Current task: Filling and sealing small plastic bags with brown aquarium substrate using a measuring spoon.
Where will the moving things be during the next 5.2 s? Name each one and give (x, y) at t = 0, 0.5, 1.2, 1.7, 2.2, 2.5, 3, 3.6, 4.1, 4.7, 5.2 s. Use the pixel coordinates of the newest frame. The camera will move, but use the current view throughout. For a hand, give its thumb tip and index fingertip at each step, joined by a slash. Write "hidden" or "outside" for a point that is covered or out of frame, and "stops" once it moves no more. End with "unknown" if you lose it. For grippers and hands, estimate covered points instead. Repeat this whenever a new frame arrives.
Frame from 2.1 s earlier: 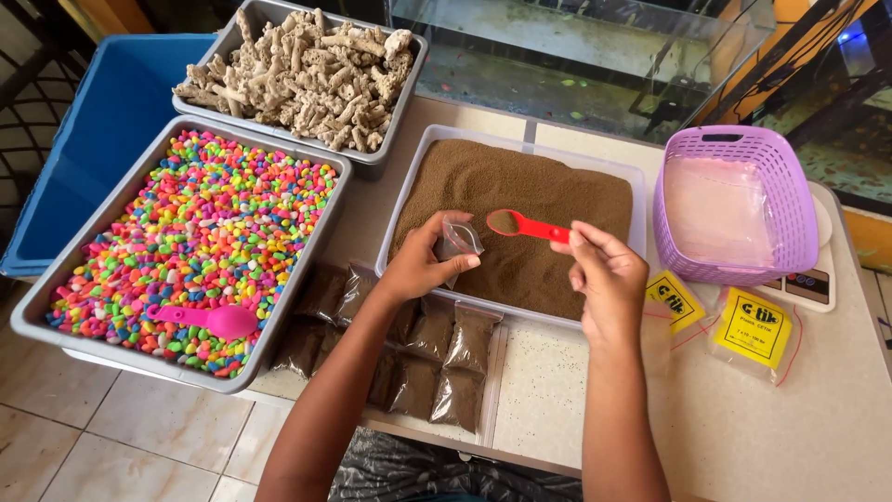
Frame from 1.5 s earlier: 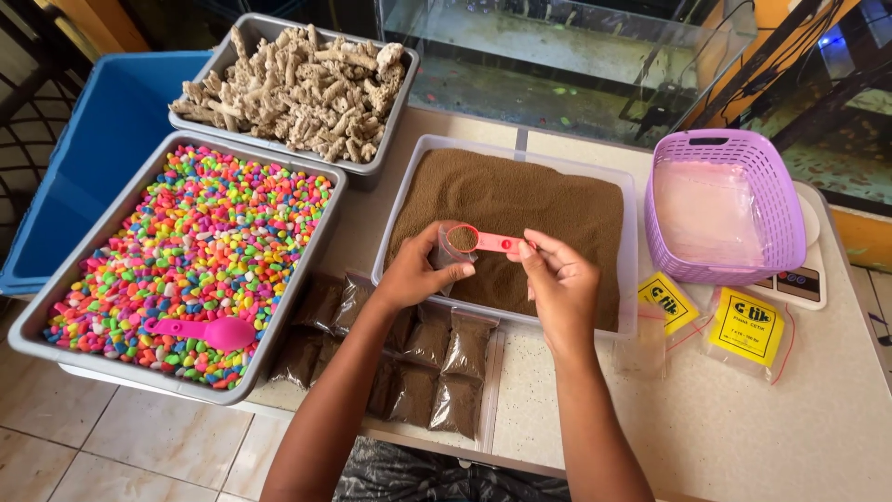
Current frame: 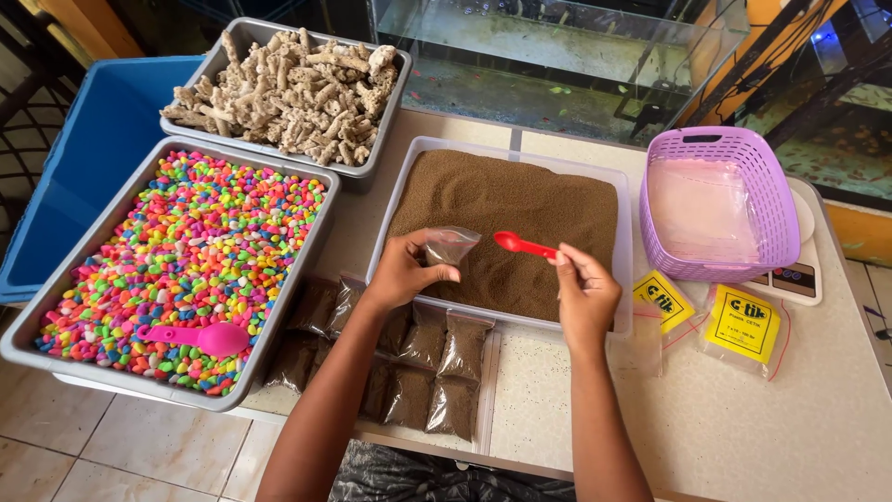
red measuring spoon: (525, 247) (514, 271) (513, 276) (515, 262) (506, 233) (484, 236) (481, 239) (471, 243) (525, 238) (503, 280) (509, 266)
left hand: (467, 278)/(461, 240) (445, 242)/(449, 221) (456, 260)/(448, 230) (458, 258)/(458, 236) (460, 266)/(460, 239) (464, 272)/(460, 237) (461, 276)/(461, 230) (465, 280)/(464, 236) (459, 266)/(454, 248) (455, 264)/(453, 230) (452, 259)/(446, 223)
right hand: (560, 259)/(560, 245) (534, 274)/(528, 260) (536, 274)/(535, 264) (550, 261)/(549, 251) (550, 241)/(550, 228) (525, 242)/(524, 229) (517, 248)/(519, 233) (513, 252)/(505, 241) (561, 252)/(560, 240) (525, 281)/(520, 273) (543, 268)/(541, 258)

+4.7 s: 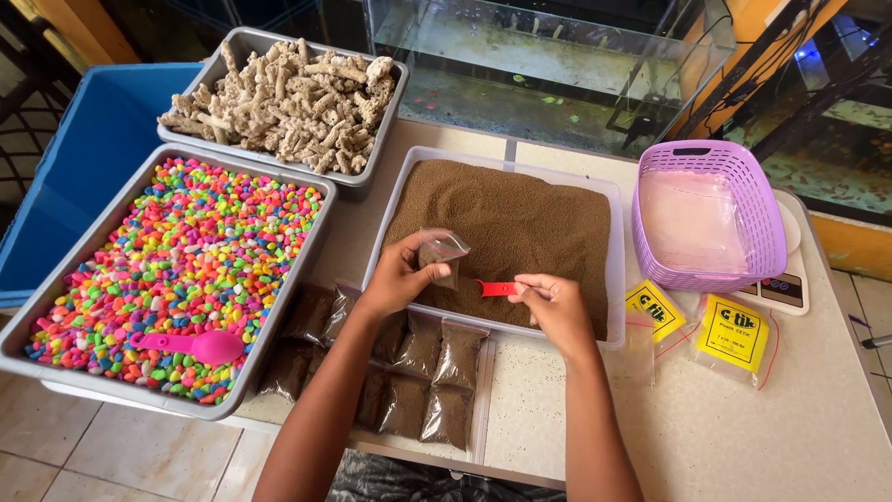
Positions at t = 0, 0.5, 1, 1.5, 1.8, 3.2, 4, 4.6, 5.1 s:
red measuring spoon: (499, 289) (504, 274) (501, 245) (475, 244) (475, 249) (490, 284) (509, 260) (471, 242) (471, 244)
left hand: (452, 272)/(450, 239) (449, 267)/(444, 232) (453, 267)/(454, 239) (459, 279)/(454, 241) (461, 282)/(456, 242) (443, 253)/(429, 213) (451, 264)/(444, 223) (455, 269)/(449, 229) (451, 277)/(450, 221)
right hand: (521, 290)/(516, 281) (539, 277)/(537, 266) (543, 253)/(543, 242) (513, 252)/(514, 239) (512, 257)/(513, 242) (513, 292)/(508, 281) (545, 270)/(543, 260) (506, 252)/(508, 240) (505, 250)/(505, 236)

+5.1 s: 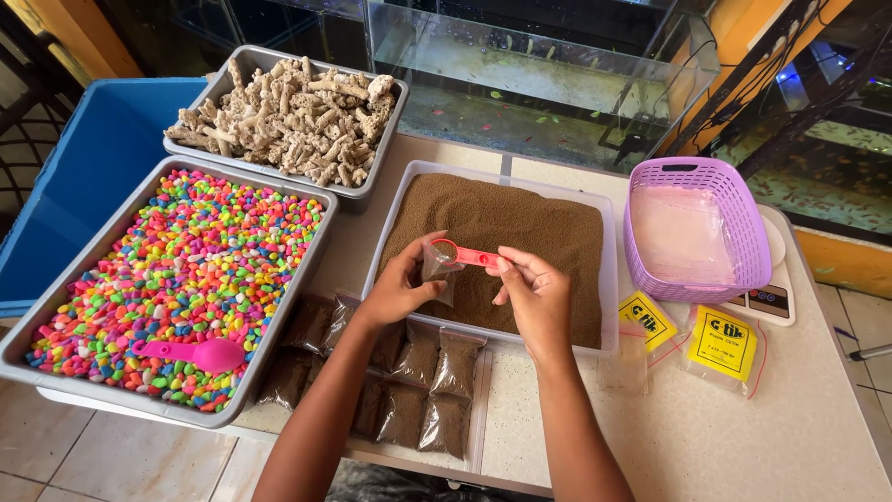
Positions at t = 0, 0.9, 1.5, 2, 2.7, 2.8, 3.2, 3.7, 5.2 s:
red measuring spoon: (468, 255) (514, 255) (546, 304) stops
small zip bag of brown substrate: (440, 269) (443, 267) (450, 279) (456, 282) (452, 293) stops
left hand: (448, 288)/(447, 234) (457, 290)/(455, 252) (459, 303)/(460, 262) (458, 298)/(464, 267) (456, 286)/(457, 282) (457, 286)/(457, 283) (456, 287)/(458, 283) (459, 295)/(458, 284) (459, 298)/(458, 292)
right hand: (502, 262)/(501, 248) (548, 270)/(551, 258) (472, 278)/(471, 269) (485, 273)/(479, 277) (462, 287)/(462, 283) (463, 288)/(462, 284) stops

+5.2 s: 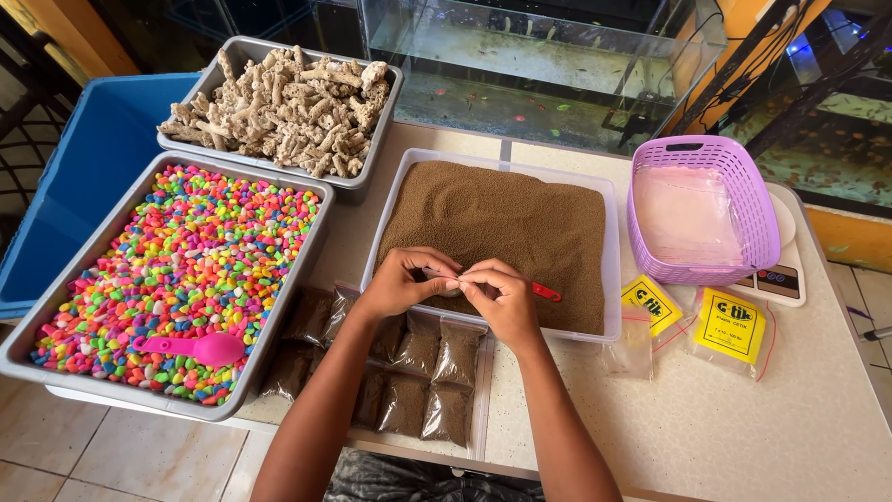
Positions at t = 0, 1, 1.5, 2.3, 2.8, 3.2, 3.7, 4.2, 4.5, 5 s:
small zip bag of brown substrate: (452, 286) (452, 284) (451, 284) (452, 283) (464, 260) (455, 262) (459, 259) (460, 269) stops
left hand: (458, 287)/(457, 281) (456, 283)/(456, 275) (456, 283)/(458, 277) (446, 266)/(453, 263) (456, 284)/(454, 242) (450, 275)/(440, 229) (460, 290)/(451, 228) (454, 280)/(455, 256) (456, 283)/(458, 255) (467, 295)/(461, 262)
right hand: (464, 283)/(459, 279) (469, 277)/(463, 275) (467, 278)/(465, 276) (451, 301)/(460, 270) (460, 279)/(476, 251) (462, 279)/(490, 234) (469, 279)/(483, 269) (462, 283)/(476, 248) (455, 293)/(474, 273) (466, 282)/(483, 251)

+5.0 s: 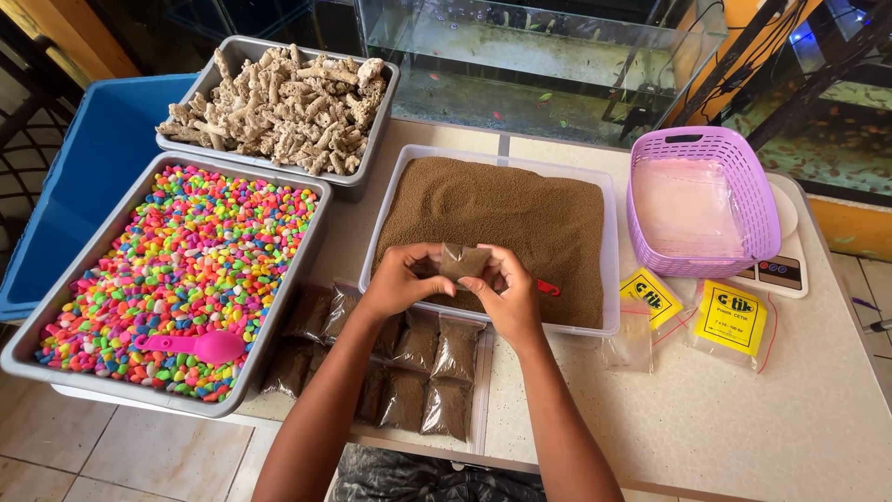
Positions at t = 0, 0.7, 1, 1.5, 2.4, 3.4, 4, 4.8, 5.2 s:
small zip bag of brown substrate: (461, 264) (462, 267) (456, 269) (459, 273) (457, 274) (454, 255) (433, 245) (302, 361) (306, 350)
left hand: (464, 290)/(458, 257) (453, 272)/(454, 252) (454, 273)/(459, 259) (450, 263)/(451, 260) (456, 289)/(455, 260) (445, 271)/(433, 221) (434, 266)/(410, 212) (318, 373)/(290, 349) (317, 381)/(318, 363)
right hand: (464, 277)/(481, 246) (461, 277)/(468, 260) (465, 273)/(466, 266) (461, 278)/(466, 261) (460, 284)/(464, 264) (493, 278)/(493, 239) (460, 267)/(464, 265) (463, 272)/(468, 270) (463, 275)/(467, 273)

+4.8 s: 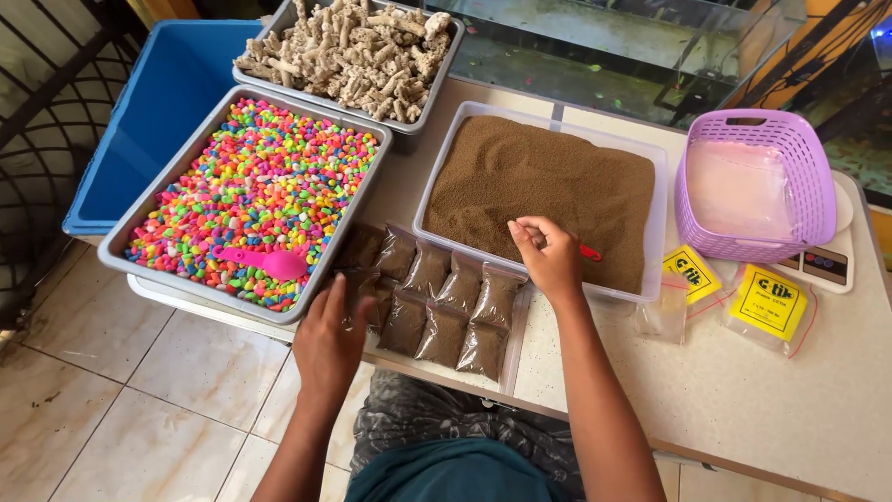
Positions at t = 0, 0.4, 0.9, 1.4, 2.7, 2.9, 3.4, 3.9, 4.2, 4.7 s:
empty clear zip bag: (661, 314) (661, 314) (661, 314) (661, 314) (661, 314) (661, 314) (671, 321) (572, 223) (556, 228) (552, 234)
left hand: (368, 302)/(345, 277) (362, 313)/(365, 296) (359, 306)/(363, 288) (401, 293)/(416, 282) (508, 209)/(505, 203) (511, 213)/(507, 207) (516, 215)/(509, 206) (556, 223)/(564, 208) (565, 247)/(552, 222) (550, 237)/(549, 225)
right hand: (512, 226)/(517, 224) (512, 227)/(516, 227) (511, 230)/(513, 229) (510, 235)/(515, 232) (666, 302)/(662, 300) (685, 304)/(705, 303) (699, 319)/(697, 315) (587, 223)/(582, 220) (564, 224)/(558, 214) (562, 228)/(560, 227)

